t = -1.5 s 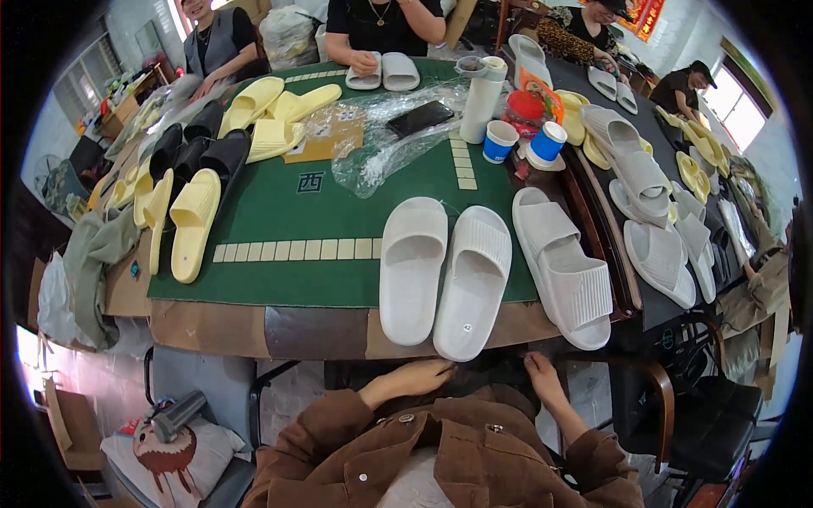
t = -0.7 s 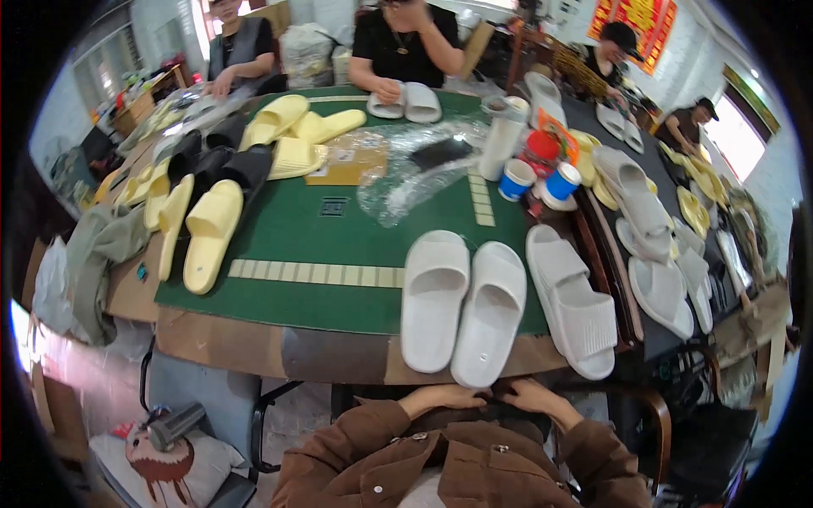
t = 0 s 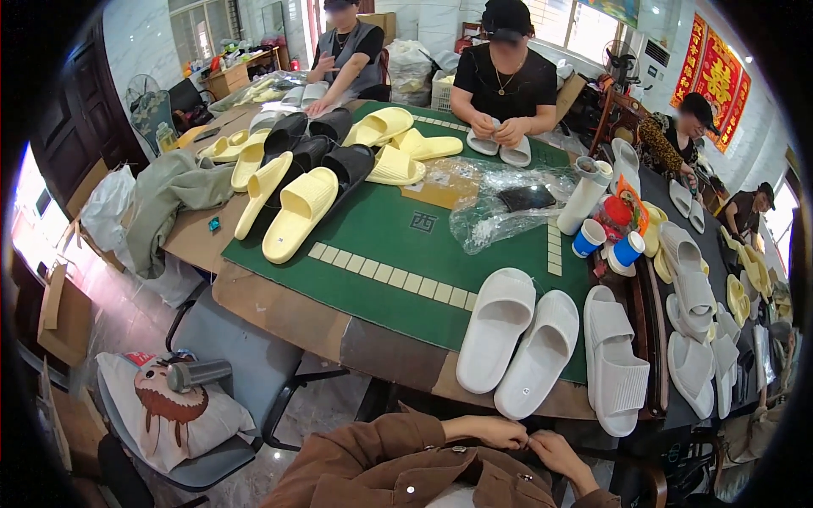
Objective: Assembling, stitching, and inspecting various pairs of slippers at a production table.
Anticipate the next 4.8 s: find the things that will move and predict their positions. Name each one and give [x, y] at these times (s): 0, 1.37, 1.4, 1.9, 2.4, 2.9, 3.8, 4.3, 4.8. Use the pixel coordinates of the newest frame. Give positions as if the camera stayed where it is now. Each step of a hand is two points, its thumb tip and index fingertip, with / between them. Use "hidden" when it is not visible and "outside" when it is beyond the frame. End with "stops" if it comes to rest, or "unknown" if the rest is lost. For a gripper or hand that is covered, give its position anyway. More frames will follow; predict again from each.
small white tissue: hidden hidden hidden hidden hidden hidden [513, 446] [514, 450] [581, 475]
left hand: [518, 450]/[516, 449] [507, 460]/[512, 441] [507, 459]/[512, 442] [521, 438]/[513, 437] [525, 434]/[517, 435] [516, 445]/[515, 444] [512, 431]/[504, 430] [510, 437]/[505, 435] [517, 438]/[508, 436]
right hand: [530, 444]/[529, 445] [521, 462]/[517, 465] [521, 463]/[518, 465] [519, 459]/[520, 457] [519, 452]/[521, 446] [518, 455]/[519, 449] [518, 451]/[520, 445] [519, 450]/[517, 447] [581, 473]/[577, 457]

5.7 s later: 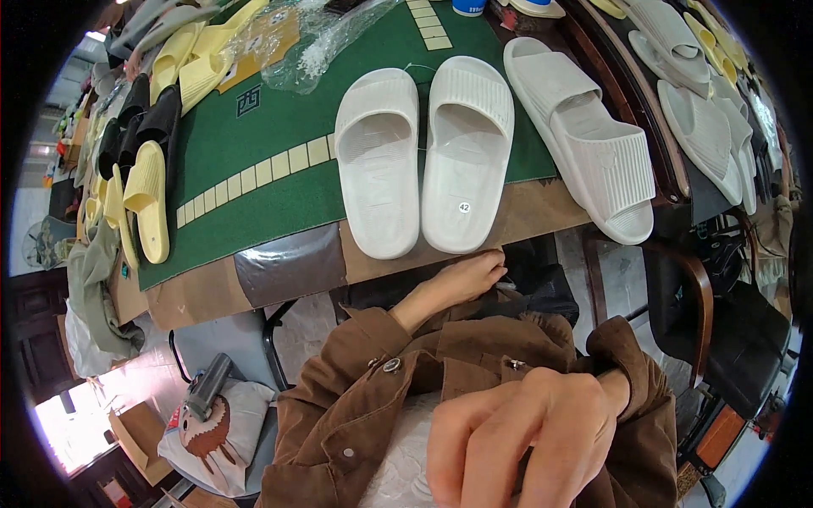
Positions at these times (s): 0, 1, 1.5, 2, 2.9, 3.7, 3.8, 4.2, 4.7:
tied pair of light grey slippers: [423, 159] [423, 159] [423, 159] [423, 159] [423, 159] [423, 161] [413, 167] [401, 167] [390, 188]
light grey ribbed left-foot slipper: [568, 114] [568, 114] [568, 114] [568, 114] [568, 114] [568, 114] [568, 114] [562, 113] [534, 129]
light grey ribbed slipper with size sticker: [602, 164] [602, 164] [602, 164] [602, 164] [602, 164] [602, 164] [602, 164] [593, 165] [573, 186]
small white tissue: hidden outside [319, 321] [307, 316] hidden hidden hidden hidden hidden
left hand: [505, 272]/[496, 269] [442, 285]/[445, 269] [311, 321]/[309, 302] [304, 324]/[306, 315] [301, 272]/[300, 264] [391, 235]/[397, 197] [408, 226]/[412, 182] [432, 189]/[414, 145] [414, 213]/[389, 180]
right hand: outside [331, 505]/[333, 501] [321, 327]/[318, 318] [308, 309]/[307, 306] [432, 269]/[415, 272] [493, 153]/[491, 102] [488, 156]/[482, 103] [583, 145]/[588, 118] [558, 168]/[579, 172]

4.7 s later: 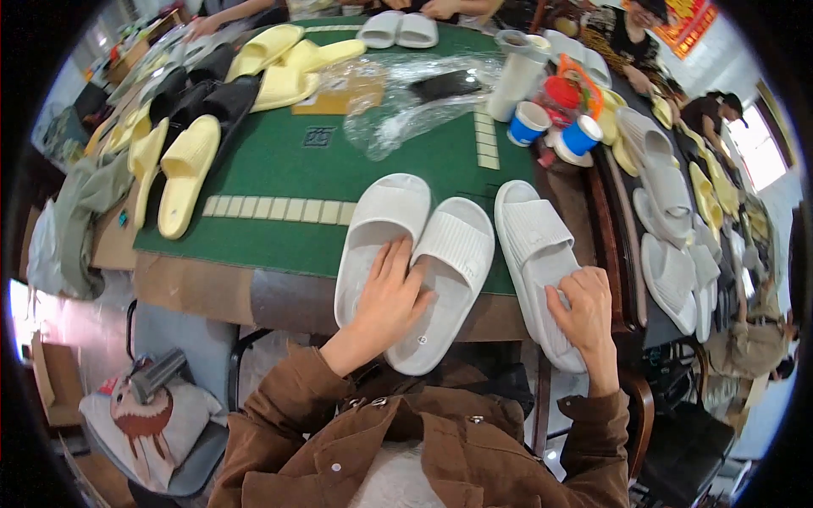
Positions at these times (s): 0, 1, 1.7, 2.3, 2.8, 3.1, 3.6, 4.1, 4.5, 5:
tied pair of light grey slippers: [413, 267] [180, 178] [155, 230] [153, 238] [195, 163] [199, 136] [194, 126] stops
light grey ribbed left-foot slipper: [540, 254] [472, 249] [472, 249] [473, 249] [471, 243] [464, 241] [428, 224] [411, 228] [403, 239] [410, 265]
light grey ribbed slipper with size sticker: [558, 305] [503, 293] [505, 293] [507, 293] [506, 288] [497, 290] [471, 254] [449, 269] [489, 294] [476, 260]
left hand: [427, 294]/[418, 261] [173, 184]/[171, 175] [149, 236]/[146, 223] [140, 240]/[140, 232] [189, 157]/[189, 156] [195, 127]/[195, 120] [179, 142]/[180, 127] [426, 213]/[426, 174] [408, 209]/[419, 180] [433, 255]/[448, 224]
right hand: [551, 289]/[566, 295] [491, 306]/[509, 305] [498, 315]/[517, 315] [504, 319]/[518, 315] [500, 311]/[516, 311] [492, 297]/[512, 308] [472, 288]/[490, 284] [425, 292]/[442, 282] [531, 325]/[534, 322] [515, 264]/[515, 262]

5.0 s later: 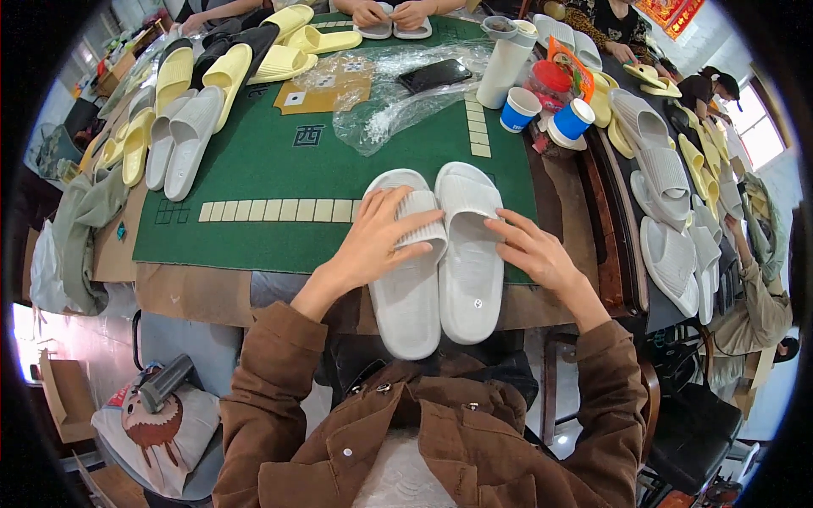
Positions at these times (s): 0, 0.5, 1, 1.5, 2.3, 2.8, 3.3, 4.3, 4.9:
thin clear plastic tag string: hidden hidden hidden hidden [342, 288] [437, 394] [421, 358] [459, 395] hidden
left hand: [427, 250]/[440, 217] [418, 234]/[426, 193] [453, 274]/[462, 249] [454, 275]/[459, 246] [439, 280]/[458, 257] [367, 328]/[382, 280] [393, 351]/[408, 339] [383, 331]/[400, 309] [437, 265]/[414, 222]
right hand: [510, 254]/[510, 251] [508, 257]/[508, 256] [408, 151]/[398, 147] [356, 146]/[357, 143] [323, 429]/[273, 414] [442, 389]/[432, 381] [520, 402]/[510, 403] [513, 296]/[503, 289] [460, 234]/[457, 223]

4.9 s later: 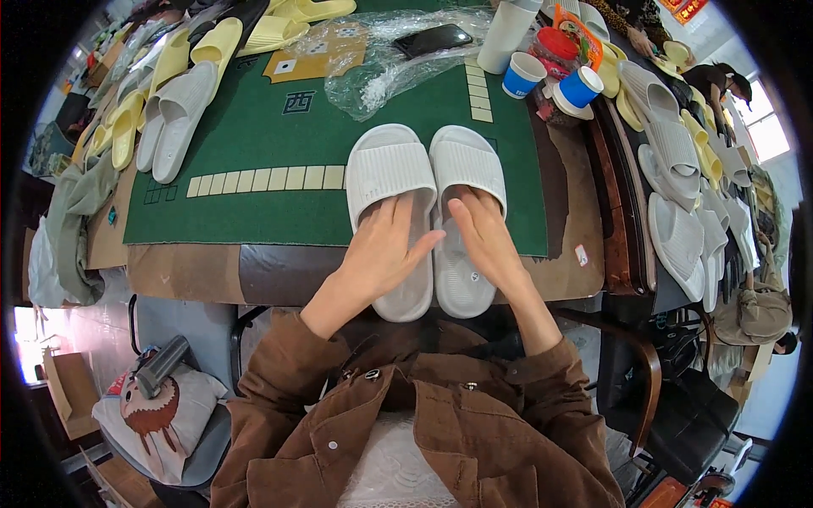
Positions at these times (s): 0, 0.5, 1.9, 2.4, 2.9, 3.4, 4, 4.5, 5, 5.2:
light grey ribbed left-foot slipper: [393, 220] [390, 224] [375, 228] [377, 227] [378, 229] [379, 228] [391, 235] stops
light grey ribbed slipper with size sticker: [467, 220] [464, 214] [448, 245] [456, 249] stops
thin clear plastic tag string: hidden hidden [398, 132] [416, 147] [406, 144] [404, 138] [406, 141] [417, 131] [423, 123] [419, 122]
left hand: [434, 234]/[410, 189] [442, 227]/[411, 199] [431, 235]/[403, 220] [425, 231]/[405, 217] [429, 223]/[408, 212] [428, 225]/[409, 210] [446, 227]/[424, 224] [424, 203]/[420, 184] [421, 128]/[424, 121] [414, 128]/[415, 125]
right hand: [458, 201]/[456, 190] [436, 182]/[447, 182] [431, 195]/[421, 234] [440, 225]/[440, 219] [417, 149]/[422, 145] [402, 127]/[404, 131] [404, 127]/[402, 129] [420, 118]/[414, 120] [432, 119]/[425, 120] [431, 121]/[423, 117]

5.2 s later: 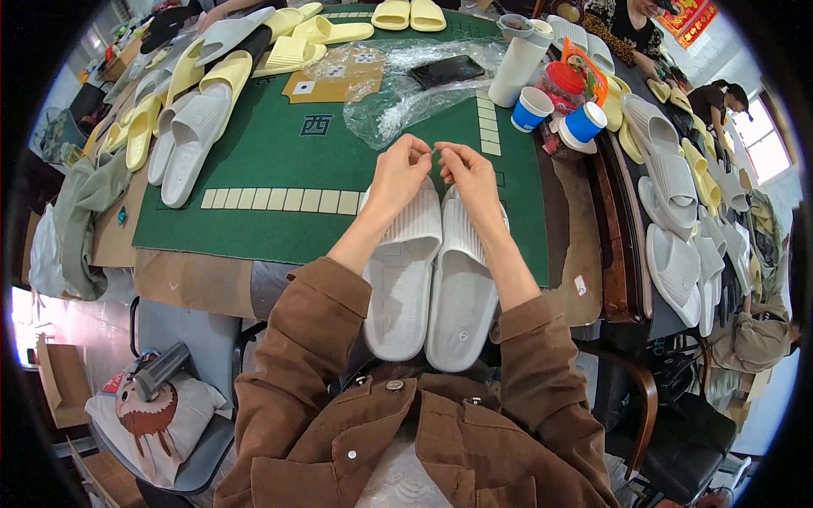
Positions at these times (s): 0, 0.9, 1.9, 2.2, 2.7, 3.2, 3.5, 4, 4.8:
thin clear plastic tag string: [433, 152] [438, 156] [436, 158] [436, 158] [434, 159] [439, 161] [439, 162] [437, 164] [481, 175]
left hand: [429, 158]/[429, 155] [429, 158]/[430, 159] [429, 157]/[429, 159] [429, 157]/[428, 160] [428, 159]/[427, 162] [431, 161]/[430, 163] [433, 166]/[433, 161] [431, 167]/[428, 171] [472, 170]/[471, 168]
right hand: [445, 152]/[437, 148] [453, 149]/[448, 145] [442, 156]/[441, 153] [440, 156]/[439, 156] [439, 159]/[438, 159] [446, 157]/[445, 158] [445, 162]/[446, 164] [441, 162]/[443, 163] [527, 182]/[521, 177]

